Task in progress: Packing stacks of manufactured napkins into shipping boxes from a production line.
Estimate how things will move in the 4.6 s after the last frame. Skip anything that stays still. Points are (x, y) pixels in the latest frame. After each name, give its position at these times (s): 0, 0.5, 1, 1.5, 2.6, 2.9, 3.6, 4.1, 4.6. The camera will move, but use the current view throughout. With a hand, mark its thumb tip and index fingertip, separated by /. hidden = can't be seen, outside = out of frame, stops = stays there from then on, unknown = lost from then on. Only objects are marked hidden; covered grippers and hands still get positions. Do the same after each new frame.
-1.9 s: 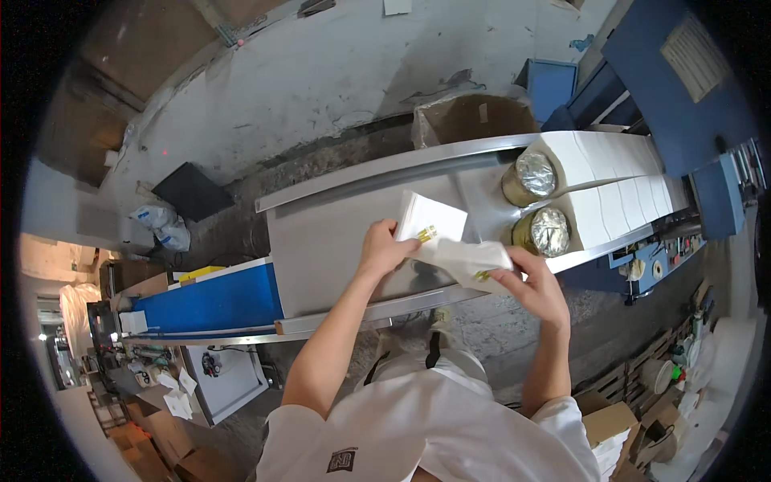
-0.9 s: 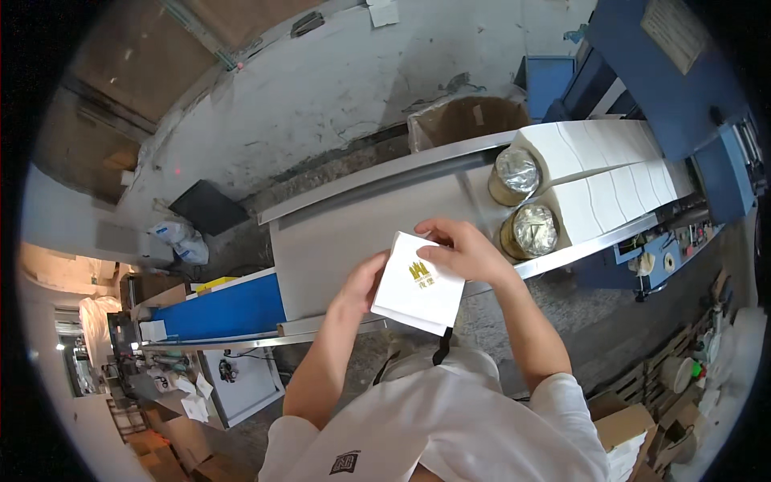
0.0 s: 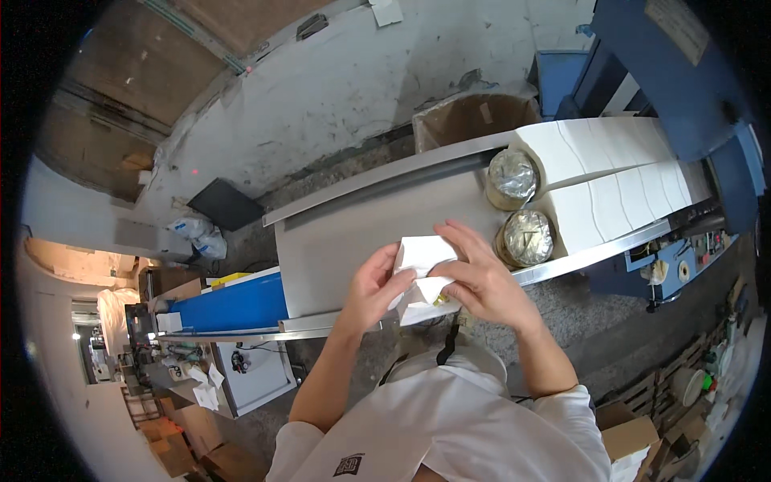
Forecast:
thin stack of white napkins with gold logo: (424, 271) (379, 257) (358, 253) (358, 253) (358, 253) (358, 253) (361, 253) (367, 255) (361, 263)
white napkin with gold logo: hidden (443, 265) (413, 279) (404, 281) (398, 275) (396, 279) (411, 266) (438, 260) (431, 253)
left hand: (413, 270)/(417, 247) (365, 241)/(370, 232) (381, 264)/(410, 253) (396, 278)/(408, 258) (381, 274)/(395, 258) (382, 278)/(394, 263) (362, 259)/(354, 248) (368, 261)/(357, 255) (363, 262)/(342, 247)
right hand: (451, 291)/(444, 275) (468, 251)/(465, 234) (435, 259)/(436, 245) (424, 263)/(422, 259) (411, 243)/(410, 226) (411, 274)/(408, 258) (428, 263)/(433, 249) (453, 245)/(458, 234) (444, 240)/(454, 225)

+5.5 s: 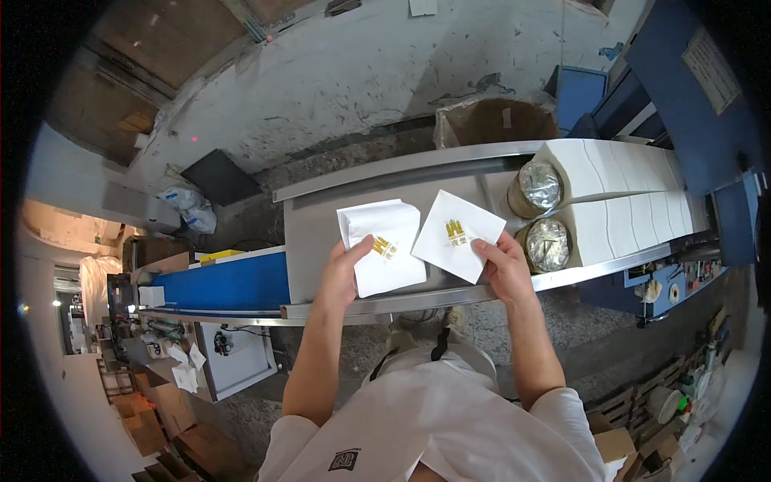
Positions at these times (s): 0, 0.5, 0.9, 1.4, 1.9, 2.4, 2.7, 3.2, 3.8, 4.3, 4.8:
thin stack of white napkins with gold logo: (383, 248) (384, 226) (417, 256) (406, 245) (399, 241) (412, 248) (420, 248) (404, 237) (414, 228) (454, 399) (515, 458)
white napkin with gold logo: (457, 236) (452, 242) (456, 236) (453, 233) (454, 234) (455, 236) (465, 238) (449, 258) hidden hidden hidden
left hand: (374, 239)/(378, 232) (378, 256)/(388, 229) (431, 291)/(430, 250) (392, 260)/(394, 241) (366, 245)/(378, 226) (441, 282)/(409, 239) (443, 280)/(418, 243) (399, 248)/(389, 218) (417, 245)/(398, 220) (447, 390)/(452, 372) (514, 466)/(527, 448)
right hand: (482, 243)/(477, 228) (472, 247)/(468, 235) (451, 251)/(441, 234) (443, 247)/(445, 227) unknown

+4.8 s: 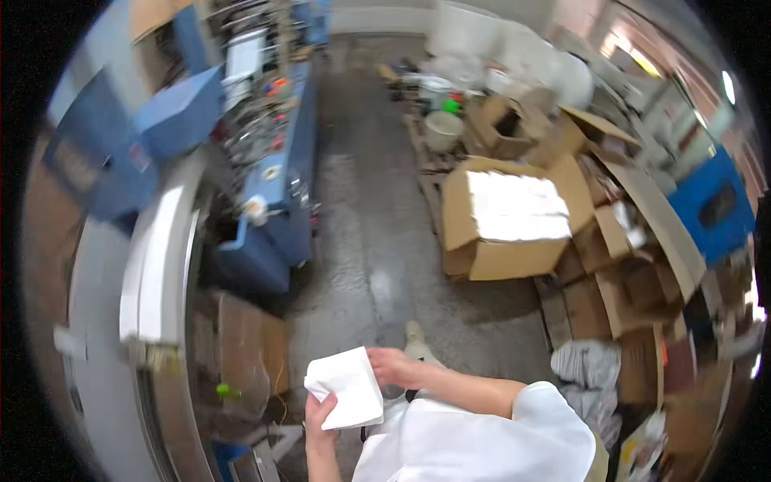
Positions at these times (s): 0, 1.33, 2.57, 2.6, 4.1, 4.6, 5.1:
thin stack of white napkins with gold logo: (346, 388) (545, 191) hidden hidden hidden hidden hidden
thick stack of white napkins: (160, 328) (160, 328) (160, 328) (160, 328) (160, 328) (158, 328) (163, 356)
left hand: (342, 395)/(336, 375) (477, 286)/(468, 295) (282, 369)/(285, 367) (271, 373)/(274, 371) (153, 323)/(154, 338) (160, 324)/(144, 338) (157, 370)/(148, 379)
right hand: (369, 361)/(357, 355) (538, 189)/(535, 179) (333, 286)/(327, 280) (323, 288)/(316, 283) (177, 382)/(166, 378) (171, 333)/(165, 331) (159, 332)/(154, 324)

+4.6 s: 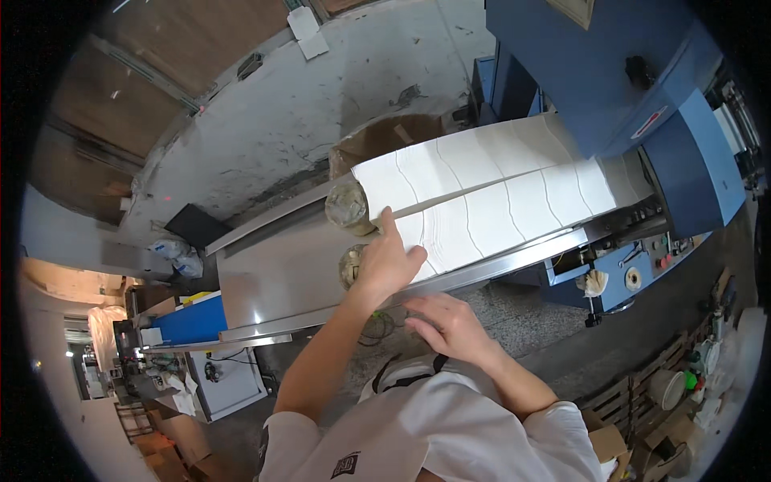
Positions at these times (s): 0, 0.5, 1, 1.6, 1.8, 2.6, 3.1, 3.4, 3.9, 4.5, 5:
thick stack of white napkins: (411, 243) (375, 252) (277, 243) (138, 216) (134, 225) (263, 274) (243, 278) stops
thick stack of white napkins with gold logo: (385, 186) (385, 186) (385, 186) (385, 186) (385, 186) (385, 186) (385, 186) (385, 186) (385, 186) (388, 190) (335, 171)
tape-wrapped round weight: (357, 266) (357, 266) (357, 266) (357, 266) (357, 266) (357, 266) (345, 276) (386, 252) (400, 256) stops
tape-wrapped round weight: (349, 205) (349, 205) (349, 205) (349, 205) (349, 205) (349, 205) (349, 205) (349, 205) (348, 202) (354, 266) (344, 238)
left hand: (418, 250)/(383, 213) (350, 256)/(330, 228) (249, 269)/(259, 248) (146, 243)/(162, 214) (147, 254)/(160, 224) (239, 294)/(239, 287) (281, 266)/(284, 256) (314, 226)/(318, 219) (368, 177)/(356, 169) (396, 174)/(383, 169) (296, 166)/(305, 161)
right hand: (415, 321)/(414, 306) (407, 292)/(413, 259) (410, 285)/(423, 251) (400, 279)/(420, 244) (396, 283)/(418, 246) (381, 296)/(400, 259) (349, 290)/(337, 258) (376, 266)/(370, 234) (347, 224)/(341, 192) (330, 278)/(324, 255) (333, 275)/(321, 246)

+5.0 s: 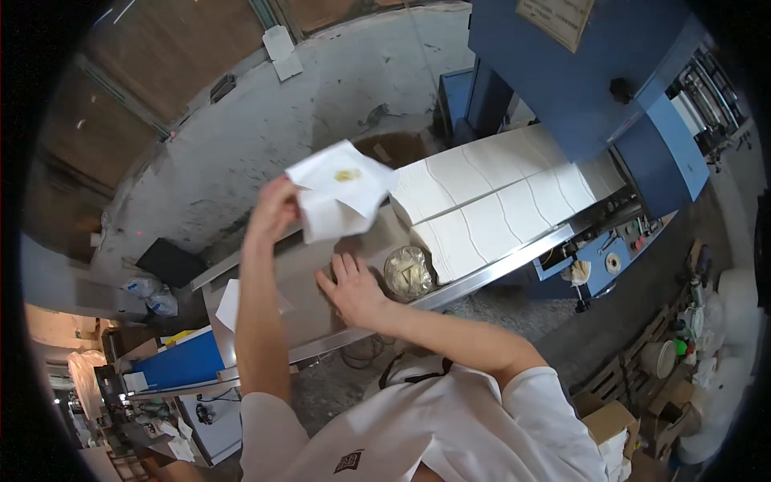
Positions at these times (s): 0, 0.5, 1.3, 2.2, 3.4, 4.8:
thick stack of white napkins with gold logo: (342, 190) (315, 292) (312, 299) (332, 308) (350, 423) (140, 376)
tape-wrapped round weight: (351, 259) (388, 213) stops
left hand: (297, 187)/(305, 182) (306, 279)/(298, 264) (307, 293)/(292, 268) (286, 307)/(321, 284) (337, 428)/(330, 394) (243, 462)/(254, 466)
right hand: (342, 298)/(327, 269) (343, 251)/(342, 231) (336, 280)/(351, 245) (364, 283)/(368, 255) (368, 439)/(368, 384) (138, 369)/(143, 364)

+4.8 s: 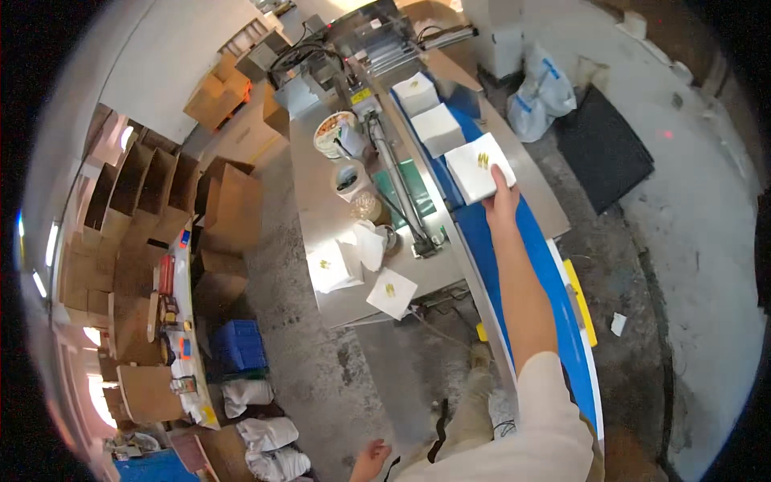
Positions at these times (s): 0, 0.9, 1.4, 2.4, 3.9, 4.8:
thick stack of white napkins: outside outside outside outside (516, 221) (490, 218)
left hand: (392, 448)/(386, 444) (404, 414)/(403, 406) (521, 477)/(520, 471) outside/(581, 476) (469, 407)/(467, 394) (458, 457)/(466, 444)
right hand: (499, 170)/(504, 171) (535, 258)/(534, 255) outside outside (535, 229)/(528, 223) (556, 455)/(553, 445)

